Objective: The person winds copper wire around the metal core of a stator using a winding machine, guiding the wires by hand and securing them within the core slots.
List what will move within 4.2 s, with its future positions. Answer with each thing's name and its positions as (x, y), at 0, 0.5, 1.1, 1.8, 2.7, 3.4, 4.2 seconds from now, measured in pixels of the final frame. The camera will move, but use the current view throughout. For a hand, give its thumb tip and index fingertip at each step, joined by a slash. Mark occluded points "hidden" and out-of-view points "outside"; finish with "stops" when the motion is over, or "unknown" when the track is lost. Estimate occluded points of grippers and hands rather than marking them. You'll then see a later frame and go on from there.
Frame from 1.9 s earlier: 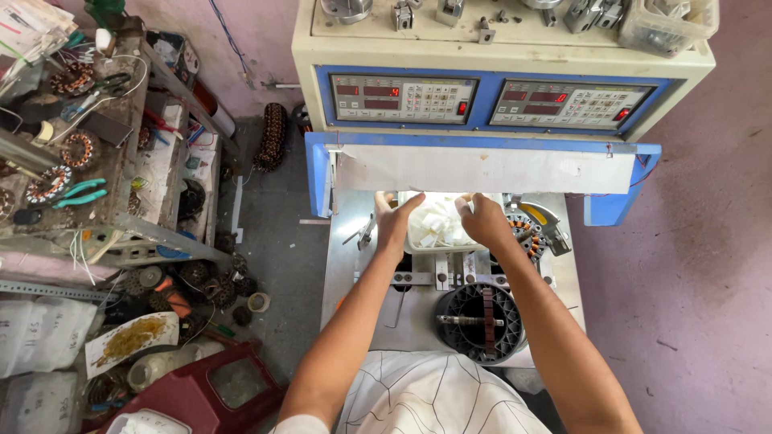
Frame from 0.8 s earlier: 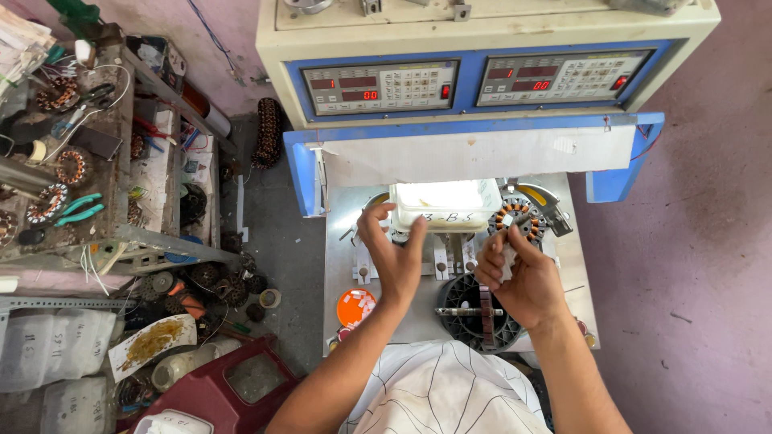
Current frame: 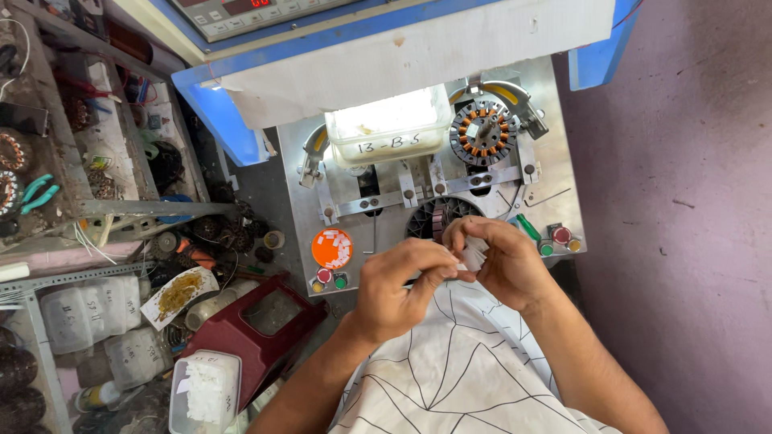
copper-wound stator with shaft: (439, 223) (439, 223) (439, 223) (444, 241) (434, 234) (436, 226) (438, 212)
white insulation paper strip: hidden (450, 283) (448, 283) (451, 240) (435, 236) hidden hidden
left hand: (452, 268)/(447, 256) (444, 274)/(444, 270) (442, 286)/(439, 281) (459, 282)/(448, 210) (425, 242)/(424, 233) (444, 262)/(444, 253) (436, 226)/(432, 223)
right hand: (478, 225)/(469, 250) (458, 295)/(459, 286) (450, 287)/(457, 276) (457, 243)/(457, 232) (446, 241)/(447, 232) (495, 217)/(449, 229) (471, 230)/(457, 240)

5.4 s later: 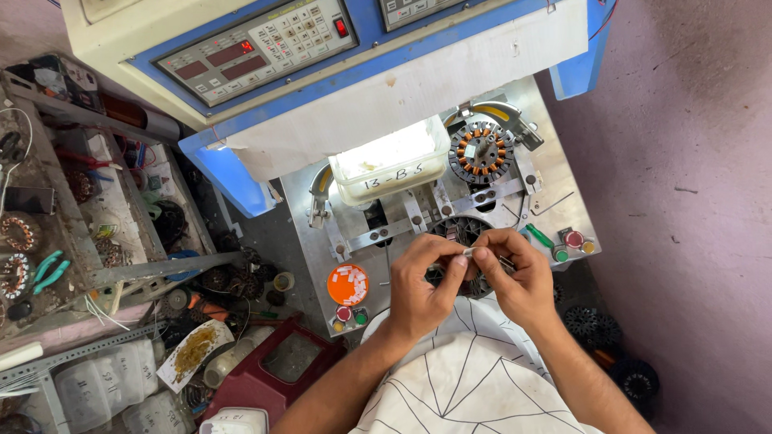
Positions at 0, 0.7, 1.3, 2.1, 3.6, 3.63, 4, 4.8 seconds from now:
copper-wound stator with shaft: (456, 234) (457, 255) (458, 250) (457, 256) (458, 239) stops
left hand: (460, 256)/(460, 251) (474, 295)/(458, 230) (472, 289)/(456, 227) (450, 262)/(446, 255) (456, 267)/(457, 260) (456, 268)/(457, 260) (461, 276)/(461, 265) (461, 280)/(459, 276)
right hand: (478, 252)/(477, 247) (480, 258)/(478, 243) (473, 262)/(468, 250) (470, 261)/(469, 253) (470, 282)/(476, 273) (471, 281)/(477, 273) (485, 278)/(486, 270) (468, 283)/(473, 261)

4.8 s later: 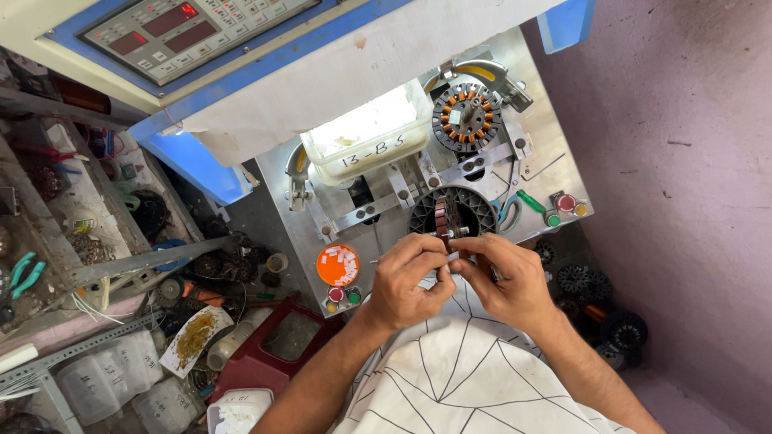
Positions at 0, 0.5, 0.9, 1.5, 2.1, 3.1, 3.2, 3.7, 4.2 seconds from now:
copper-wound stator with shaft: (445, 221) (448, 236) (445, 232) (446, 233) (442, 212) (442, 212) (442, 212) (442, 212) (447, 237)
bunch of white insulation papers: hidden hidden hidden hidden (488, 249) (513, 253) (513, 256) hidden hidden
white insulation paper strip: (452, 258) (455, 223) (450, 231) (450, 237) hidden hidden hidden hidden hidden
left hand: (445, 264)/(443, 260) (467, 280)/(447, 198) (457, 268)/(437, 207) (437, 240)/(435, 233) (451, 265)/(454, 250) (459, 242)/(455, 233) (458, 245)/(454, 237) (459, 258)/(456, 247) (469, 281)/(445, 207)
right hand: (453, 265)/(457, 243) (462, 229)/(462, 216) (458, 237)/(453, 224) (460, 239)/(460, 229) (501, 193)/(465, 216) (474, 242)/(478, 236) (472, 247)/(478, 238) (467, 254)/(468, 239) (463, 237)/(464, 227)

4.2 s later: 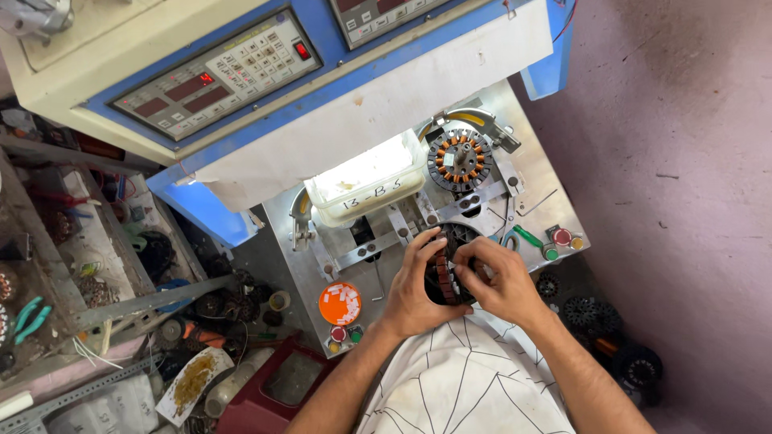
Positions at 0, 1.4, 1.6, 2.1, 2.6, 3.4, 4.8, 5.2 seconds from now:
copper-wound stator with shaft: (445, 270) (436, 250) (436, 250) (436, 250) (436, 250) (446, 270) (447, 267) (447, 244)
white insulation paper strip: hidden hidden (474, 283) (459, 283) (454, 288) (452, 259) (447, 269) hidden
left hand: (469, 313)/(442, 241) (469, 295)/(468, 289) (463, 288)/(458, 281) (448, 289)/(447, 280) (446, 298)/(445, 293) (469, 307)/(439, 237) (432, 275)/(432, 268) (455, 297)/(457, 283)
right hand: (461, 270)/(461, 260) (508, 242)/(457, 253) (492, 249)/(465, 252) (468, 285)/(470, 278) (459, 293)/(460, 278) (458, 261)/(460, 253) (459, 272)/(458, 263) (523, 234)/(470, 245)

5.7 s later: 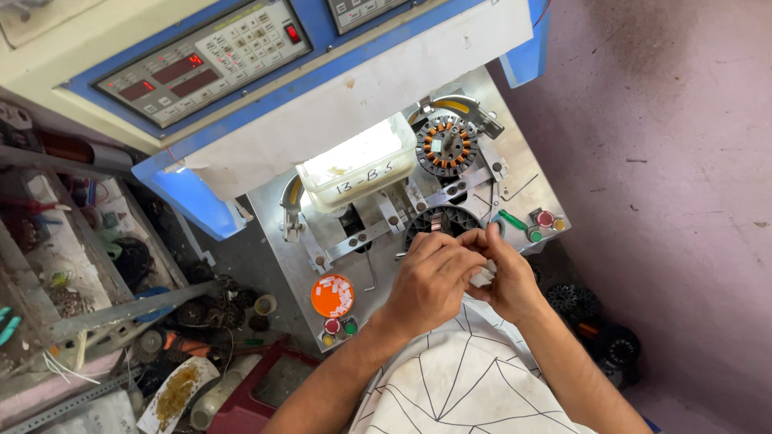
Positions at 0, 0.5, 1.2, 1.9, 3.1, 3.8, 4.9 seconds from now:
copper-wound stator with shaft: (438, 224) (438, 224) (438, 224) (446, 249) (441, 244) (443, 228) (443, 228)
bunch of white insulation papers: (484, 275) hidden hidden hidden hidden (484, 280) (511, 270)
white insulation paper strip: hidden (471, 252) (456, 266) (451, 247) (446, 246) hidden hidden
left hand: (477, 267)/(478, 263) (472, 258)/(465, 239) (449, 275)/(450, 270) (473, 285)/(445, 216) (429, 251)/(429, 244) (467, 276)/(466, 271) (455, 256)/(458, 248)
right hand: (496, 222)/(458, 248) (480, 256)/(480, 250) (461, 274)/(462, 256) (461, 250)/(457, 239) (455, 252)/(453, 241) (517, 225)/(458, 224) (475, 267)/(488, 267)

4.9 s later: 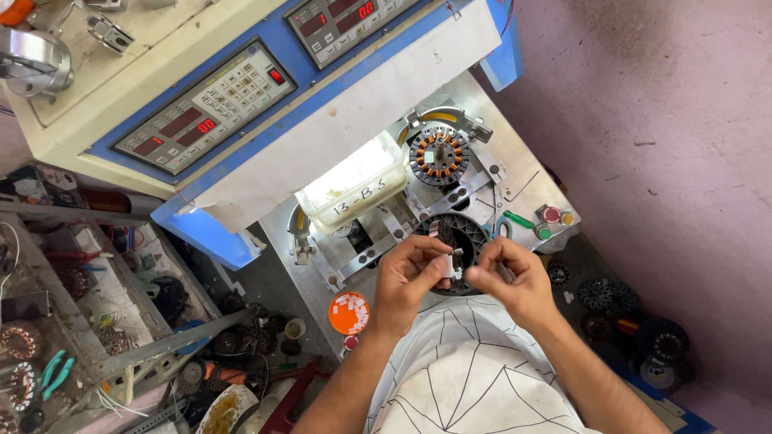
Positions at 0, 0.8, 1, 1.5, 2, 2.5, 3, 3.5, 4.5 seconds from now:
copper-wound stator with shaft: (439, 235) (439, 235) (439, 235) (441, 259) (443, 254) (442, 253) (443, 254) (443, 259) (444, 250)
white insulation paper strip: (449, 265) (458, 279) (449, 271) (448, 249) (449, 252) (446, 251) (444, 252) hidden hidden
left hand: (445, 264)/(448, 255) (448, 282)/(448, 276) (445, 280)/(443, 277) (465, 296)/(438, 228) (437, 266)/(424, 238) (432, 258)/(430, 251) (427, 259)/(426, 253) (424, 261)/(422, 257) (442, 315)/(433, 310)
right hand: (468, 272)/(482, 271) (464, 285)/(469, 280) (456, 283)/(455, 263) (456, 253)/(454, 244) (457, 255)/(452, 247) (456, 254)/(456, 246) (455, 258)/(451, 250) (452, 260)/(447, 251) (465, 305)/(463, 284)

